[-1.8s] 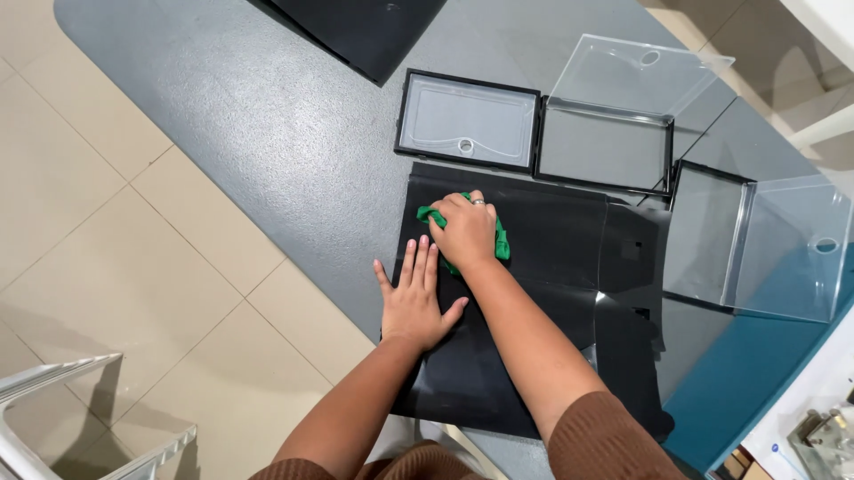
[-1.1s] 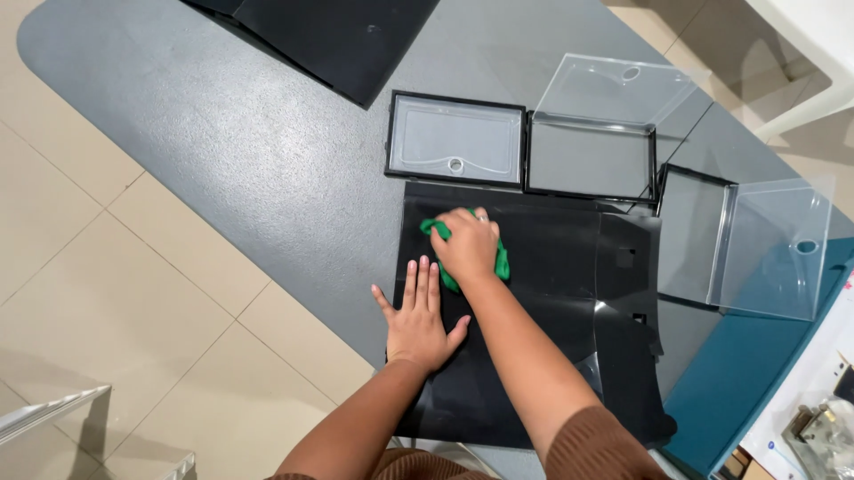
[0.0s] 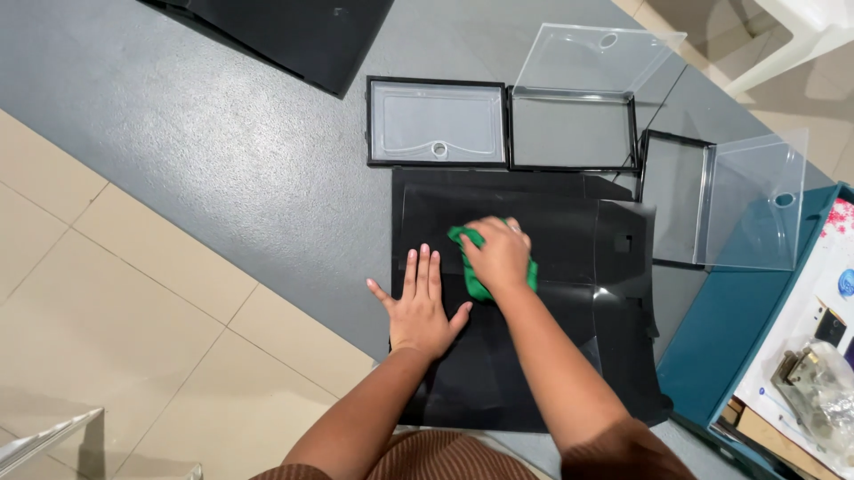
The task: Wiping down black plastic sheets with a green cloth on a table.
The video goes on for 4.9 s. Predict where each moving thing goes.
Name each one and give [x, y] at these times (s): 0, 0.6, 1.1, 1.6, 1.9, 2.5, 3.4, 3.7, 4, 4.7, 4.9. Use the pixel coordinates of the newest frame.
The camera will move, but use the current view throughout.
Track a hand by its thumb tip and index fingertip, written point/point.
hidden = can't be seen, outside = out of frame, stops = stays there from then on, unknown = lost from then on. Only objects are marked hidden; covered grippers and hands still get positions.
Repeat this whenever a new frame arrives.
green cloth: [491, 264] [471, 242] [513, 294] [505, 279] [505, 273] [535, 308] [525, 263] [511, 317] [502, 304] [511, 299] [514, 297]
black plastic sheet with cut-out flaps: [528, 307] [528, 307] [516, 320] [521, 317] [521, 317] [521, 317] [515, 324] [486, 361] stops
left hand: [466, 306]/[429, 253] [465, 307]/[429, 254] [462, 309]/[434, 254] [464, 309]/[436, 254] [465, 307]/[437, 253] [464, 305]/[439, 252] [455, 311]/[447, 260] [443, 320]/[433, 278] [452, 330]/[451, 274] stops
right hand: [463, 238]/[468, 230] [446, 213]/[452, 206] [486, 270]/[489, 263] [482, 252]/[487, 246] [480, 246]/[485, 239] [506, 281]/[509, 273] [505, 234]/[512, 226] [492, 292]/[496, 284] [478, 274]/[491, 269] stops

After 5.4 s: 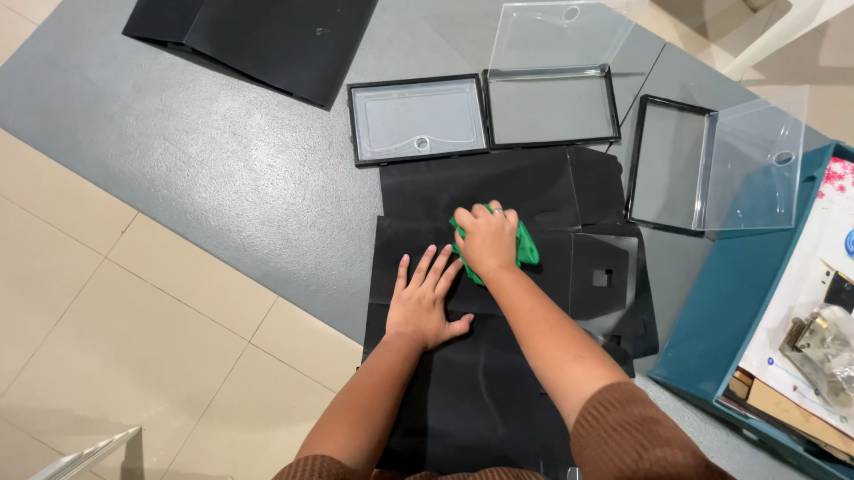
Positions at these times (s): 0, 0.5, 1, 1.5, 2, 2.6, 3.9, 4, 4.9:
green cloth: [495, 247] [509, 252] [527, 275] [511, 243] [540, 285] [521, 264] [514, 278] [492, 253] [601, 415]
left hand: [470, 320]/[458, 258] [465, 319]/[457, 255] [463, 323]/[465, 265] [466, 321]/[467, 262] [468, 320]/[467, 261] [472, 319]/[466, 259] [464, 307]/[439, 247] [464, 308]/[438, 247] [452, 297]/[446, 254]
right hand: [458, 231]/[462, 223] [471, 239]/[475, 232] [493, 254]/[500, 244] [476, 226]/[482, 220] [501, 270]/[506, 264] [481, 250]/[484, 242] [474, 266]/[478, 257] [453, 240]/[455, 228] [570, 388]/[581, 380]

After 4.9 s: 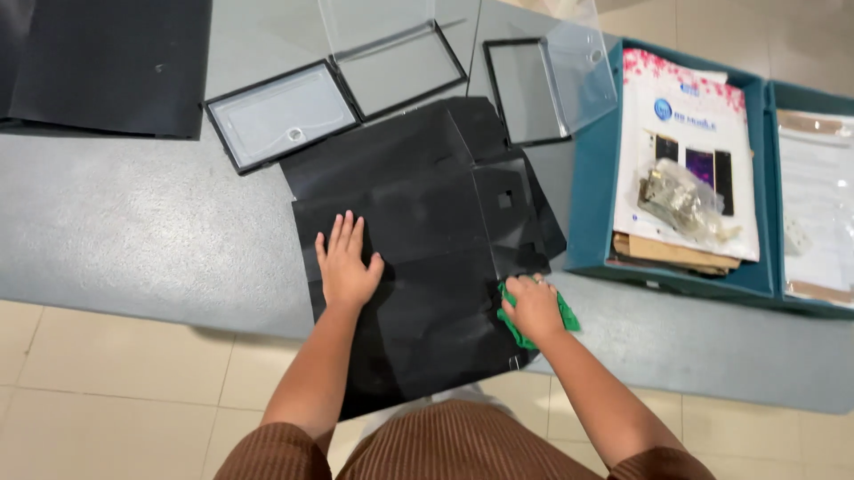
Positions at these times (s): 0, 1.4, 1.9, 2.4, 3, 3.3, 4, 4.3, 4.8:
green cloth: [536, 315] [437, 183] [475, 224] [434, 173] [520, 261] [511, 308] [461, 278] [416, 313] [487, 282]
black plastic sheet with cut-out flaps: [422, 280] [379, 273] [369, 273] [369, 273] [369, 273] [400, 279] [413, 226] [421, 221] [421, 221]
left hand: [376, 256]/[357, 219] [443, 286]/[429, 234] [443, 283]/[428, 231] [442, 284]/[428, 231] [445, 284]/[433, 234] [446, 258]/[438, 220] [357, 333]/[332, 297] [359, 328]/[333, 286] [350, 323]/[331, 282]
right hand: [506, 303]/[512, 292] [409, 172]/[411, 157] [450, 210]/[455, 195] [411, 159]/[412, 147] [493, 244]/[498, 228] [478, 295]/[487, 283] [432, 265]/[440, 254] [382, 306]/[387, 290] [477, 260]/[487, 254]

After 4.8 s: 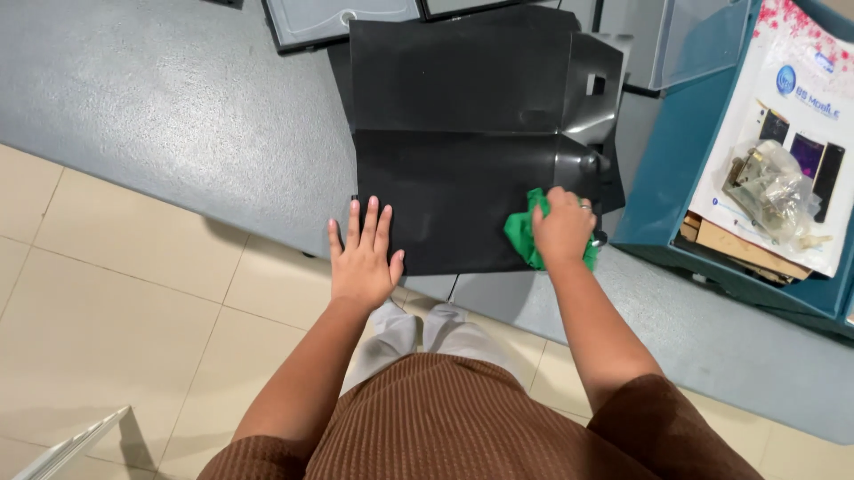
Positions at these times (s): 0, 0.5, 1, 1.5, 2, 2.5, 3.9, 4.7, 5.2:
green cloth: [544, 233] [444, 197] [548, 159] [521, 150] [498, 213] [487, 174] [544, 224] [580, 246] [561, 238]
black plastic sheet with cut-out flaps: [483, 152] [483, 152] [483, 152] [483, 152] [443, 224] [440, 225] [440, 225] [440, 225] [437, 217]
left hand: [398, 252]/[385, 206] [402, 256]/[384, 210] [402, 253]/[389, 206] [409, 250]/[397, 202] [469, 223]/[450, 167] [475, 224]/[448, 168] [482, 217]/[447, 164] [484, 218]/[447, 170] [496, 344]/[529, 273]
right hand: [538, 208]/[550, 203] [412, 183]/[413, 169] [543, 126]/[559, 112] [513, 124]/[528, 112] [488, 182]/[500, 182] [448, 167]/[453, 149] [516, 210]/[522, 195] [554, 228]/[560, 215] [546, 216]/[557, 201]

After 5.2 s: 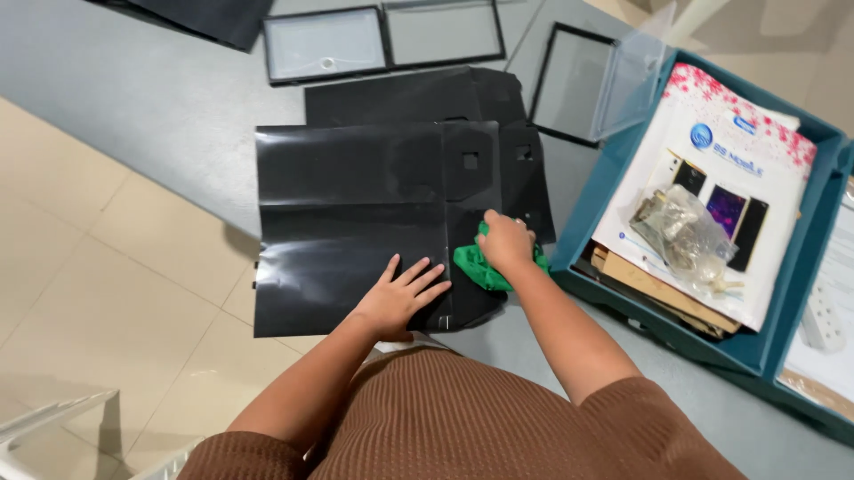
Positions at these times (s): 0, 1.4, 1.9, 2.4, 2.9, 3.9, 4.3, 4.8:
green cloth: [494, 261] [447, 265] [426, 284] [424, 279] [447, 169] [444, 111] [413, 180] [434, 116]
black plastic sheet with cut-out flaps: [379, 229] [327, 219] [391, 203] [390, 163] stops
left hand: [408, 347]/[447, 283] [232, 186]/[234, 156] [318, 221]/[313, 176] [381, 216]/[372, 177] [382, 215]/[374, 174] [384, 210]/[375, 168] [385, 218]/[373, 196] [384, 210]/[373, 176]
right hand: [480, 239]/[491, 226] [442, 227]/[454, 224] [408, 258]/[416, 253] [415, 248]/[422, 247] [433, 142]/[442, 136] [429, 91]/[438, 74] [387, 166]/[394, 150] [418, 93]/[427, 79]

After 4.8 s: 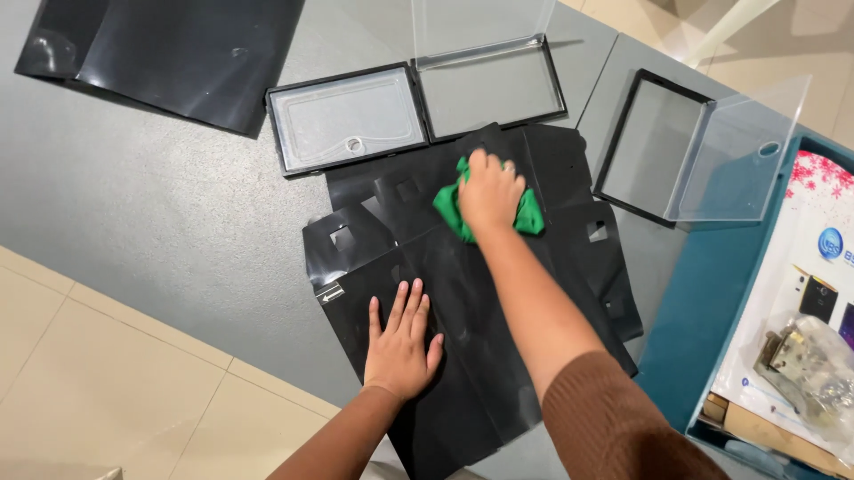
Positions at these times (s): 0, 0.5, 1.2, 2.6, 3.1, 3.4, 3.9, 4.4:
green cloth: [486, 207] [466, 311] [481, 365] [544, 349] [520, 432] [547, 351] [521, 416] [523, 419]
black plastic sheet with cut-out flaps: [464, 301] [464, 301] [464, 301] [464, 301] [464, 301] [464, 301] [464, 301] [444, 334]
left hand: [438, 338]/[422, 294] [451, 355]/[424, 302] [439, 342]/[433, 295] [478, 391]/[471, 318] [475, 387]/[466, 315] [477, 384]/[468, 315] [467, 388]/[460, 316] [441, 394]/[452, 338]
right hand: [465, 178]/[477, 165] [429, 296]/[434, 288] [452, 332]/[466, 327] [539, 307]/[557, 310] [515, 390]/[529, 395] [542, 309]/[557, 313] [504, 379]/[520, 376] [505, 387]/[516, 374]

